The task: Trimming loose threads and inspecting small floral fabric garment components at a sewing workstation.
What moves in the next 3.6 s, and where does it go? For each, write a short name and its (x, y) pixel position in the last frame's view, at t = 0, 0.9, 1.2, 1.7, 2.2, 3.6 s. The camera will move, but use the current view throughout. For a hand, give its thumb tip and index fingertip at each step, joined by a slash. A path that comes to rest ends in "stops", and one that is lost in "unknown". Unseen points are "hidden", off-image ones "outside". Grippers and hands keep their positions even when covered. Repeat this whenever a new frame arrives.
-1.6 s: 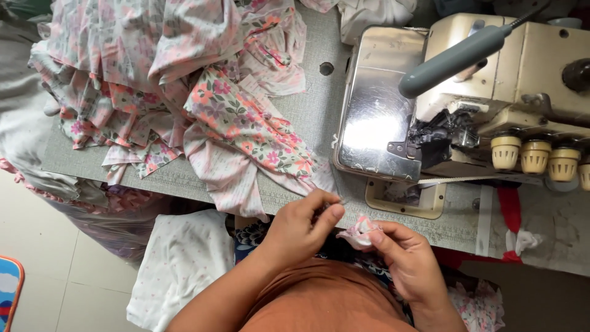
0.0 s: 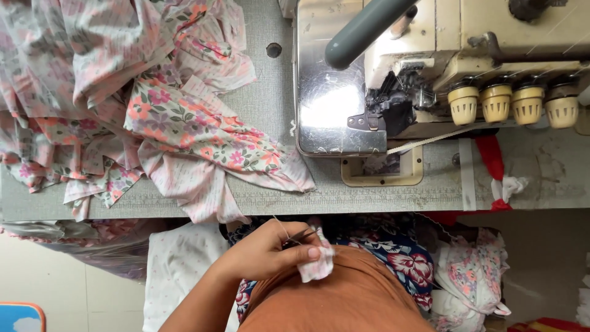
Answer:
small floral fabric piece: (316, 261) (207, 240) (242, 217) hidden hidden hidden
metal thread snips: (295, 240) (182, 235) (213, 197) (180, 144) (153, 141) (160, 149)
large floral fabric piece: (210, 140) (210, 140) (210, 140) (214, 143) (195, 144) (199, 145)
left hand: (319, 253)/(318, 255) (209, 229)/(210, 230) (245, 194)/(244, 191) (205, 137)/(206, 139) (176, 131)/(177, 134) (184, 136)/(185, 139)

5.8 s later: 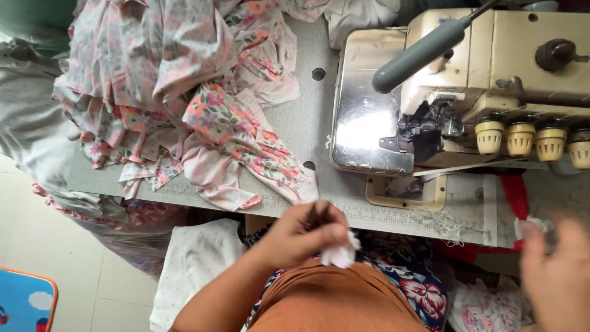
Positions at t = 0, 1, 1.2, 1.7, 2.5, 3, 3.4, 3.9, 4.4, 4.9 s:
small floral fabric piece: (339, 253) (376, 258) (384, 252) (383, 251) (388, 246) (388, 243) (396, 255) (396, 242) (388, 246) (402, 243)
metal thread snips: (315, 218) (350, 228) (349, 229) (359, 245) (360, 246) (368, 244) (368, 243) (361, 239) (357, 227) (378, 232)
left hand: (340, 229)/(341, 229) (373, 229)/(373, 216) (365, 234)/(364, 223) (386, 273)/(381, 235) (382, 249)/(379, 250) (378, 256)/(392, 241) (392, 256)/(392, 241) (379, 239)/(380, 238) (374, 233)/(380, 223) (383, 243)/(387, 220)
right hand: (512, 221)/(524, 222) (395, 269)/(397, 261) (401, 268)/(395, 229) (402, 264)/(414, 212) (403, 265)/(397, 241) (409, 255)/(400, 249) (404, 258)/(399, 247) (416, 257)/(421, 233) (398, 249)/(402, 246) (408, 252)/(408, 246)

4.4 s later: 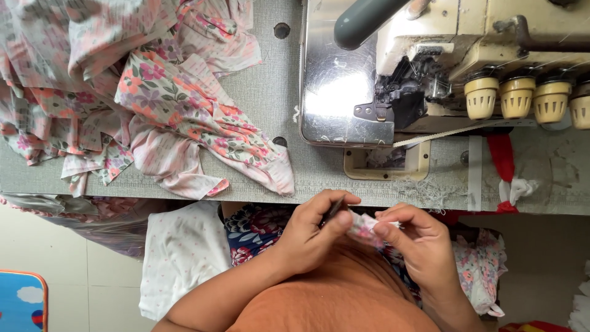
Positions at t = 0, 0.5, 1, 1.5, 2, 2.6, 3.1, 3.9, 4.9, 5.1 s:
small floral fabric piece: (366, 229) (381, 225) (388, 220) (377, 214) (378, 214) (376, 208) (375, 205) (378, 208) (373, 213) (372, 231)
metal thread snips: (331, 212) (354, 216) (366, 231) (366, 228) (366, 224) (367, 220) (367, 220) (370, 225) (353, 255) (330, 229)
left hand: (349, 219)/(357, 205) (360, 230)/(364, 201) (371, 248)/(380, 215) (370, 243)/(381, 211) (371, 238)/(380, 207) (371, 234)/(377, 203) (370, 234)/(380, 205) (370, 237)/(383, 206) (360, 259)/(378, 227) (358, 240)/(362, 211)
right hand: (378, 229)/(381, 226) (388, 232)/(388, 226) (393, 228)/(392, 219) (388, 225)/(389, 218) (394, 221)/(391, 212) (390, 219)/(387, 214) (393, 220)/(390, 214) (397, 223)/(394, 216) (393, 228)/(396, 217) (390, 233)/(385, 226)

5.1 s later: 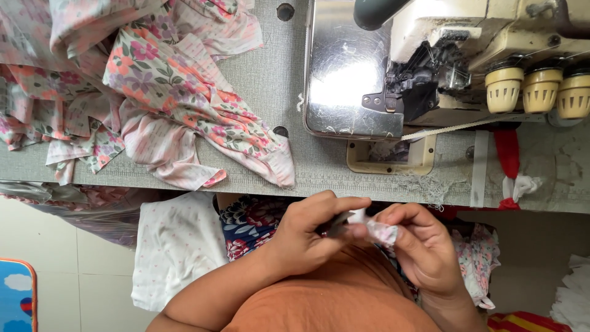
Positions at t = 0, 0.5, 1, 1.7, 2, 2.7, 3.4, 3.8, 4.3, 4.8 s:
small floral fabric piece: (376, 228) (370, 237) (378, 217) (394, 228) (388, 216) (381, 216) (381, 215) (371, 220) (372, 220) (382, 208)
metal thread snips: (334, 225) (342, 232) (366, 240) (368, 236) (368, 229) (366, 225) (365, 224) (354, 226) (342, 225) (321, 214)
left hand: (363, 237)/(368, 207) (366, 236)/(355, 226) (373, 257)/(385, 217) (373, 253)/(384, 220) (372, 244)/(382, 208) (371, 239)/(378, 205) (372, 239)/(379, 204) (367, 247)/(370, 202) (369, 241)/(371, 202) (341, 218)/(341, 224)
right hand: (394, 229)/(388, 222) (366, 248)/(365, 232) (387, 227)/(388, 223) (397, 222)/(401, 222) (392, 224)/(392, 214) (385, 226)/(385, 215) (386, 225)/(387, 213) (381, 226)/(380, 217) (382, 224)/(380, 220) (397, 222)/(397, 213)

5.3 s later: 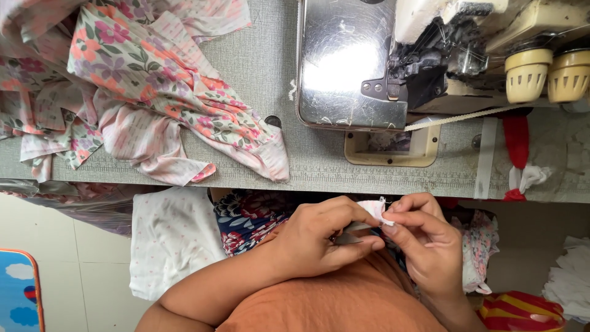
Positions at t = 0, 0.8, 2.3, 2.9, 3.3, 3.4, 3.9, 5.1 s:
small floral fabric piece: (374, 211) (370, 212) (360, 236) (381, 236) (377, 248) (372, 259) (360, 280) (370, 260)
metal thread snips: (348, 233) (346, 236) (288, 199) (344, 236) (333, 247) (335, 249) (328, 270) (357, 277)
left hand: (380, 248)/(374, 225) (374, 249)/(373, 228) (326, 204)/(313, 217) (374, 250)/(372, 236) (365, 250)/(364, 249) (364, 256)/(365, 254) (353, 281)/(356, 276) (361, 292)/(371, 253)
right hand: (386, 229)/(387, 217) (381, 228)/(379, 223) (410, 229)/(411, 223) (379, 244)/(383, 240) (397, 268)/(409, 263) (391, 271)/(406, 264) (375, 286)/(369, 256) (374, 269)/(377, 265)

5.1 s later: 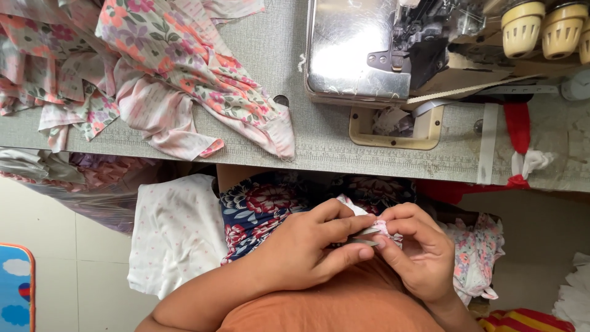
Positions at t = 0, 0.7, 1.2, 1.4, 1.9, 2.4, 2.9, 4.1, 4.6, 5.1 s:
small floral fabric piece: (372, 225) (367, 213) (364, 200) (366, 198) (371, 214) (372, 216) (373, 213) (366, 213) (366, 209) (370, 211)
metal thread snips: (360, 237) (358, 229) (322, 225) (343, 219) (338, 209) (323, 200) (334, 209) (349, 221) (348, 219) (346, 214)
left hand: (364, 251)/(374, 215) (365, 245)/(373, 213) (352, 264)/(363, 220) (367, 231)/(365, 213) (359, 231)/(363, 207) (354, 204)/(352, 199) (358, 222)/(360, 214) (363, 230)/(365, 214) (362, 224)/(362, 210) (360, 222)/(361, 211)
right hand: (377, 237)/(380, 233) (375, 229)/(379, 226) (377, 216)/(384, 216) (369, 221)/(375, 222) (373, 227)/(379, 222) (374, 235)/(394, 235) (382, 220)/(394, 202) (371, 219)/(375, 213) (373, 209)/(377, 206) (375, 219)/(375, 203)

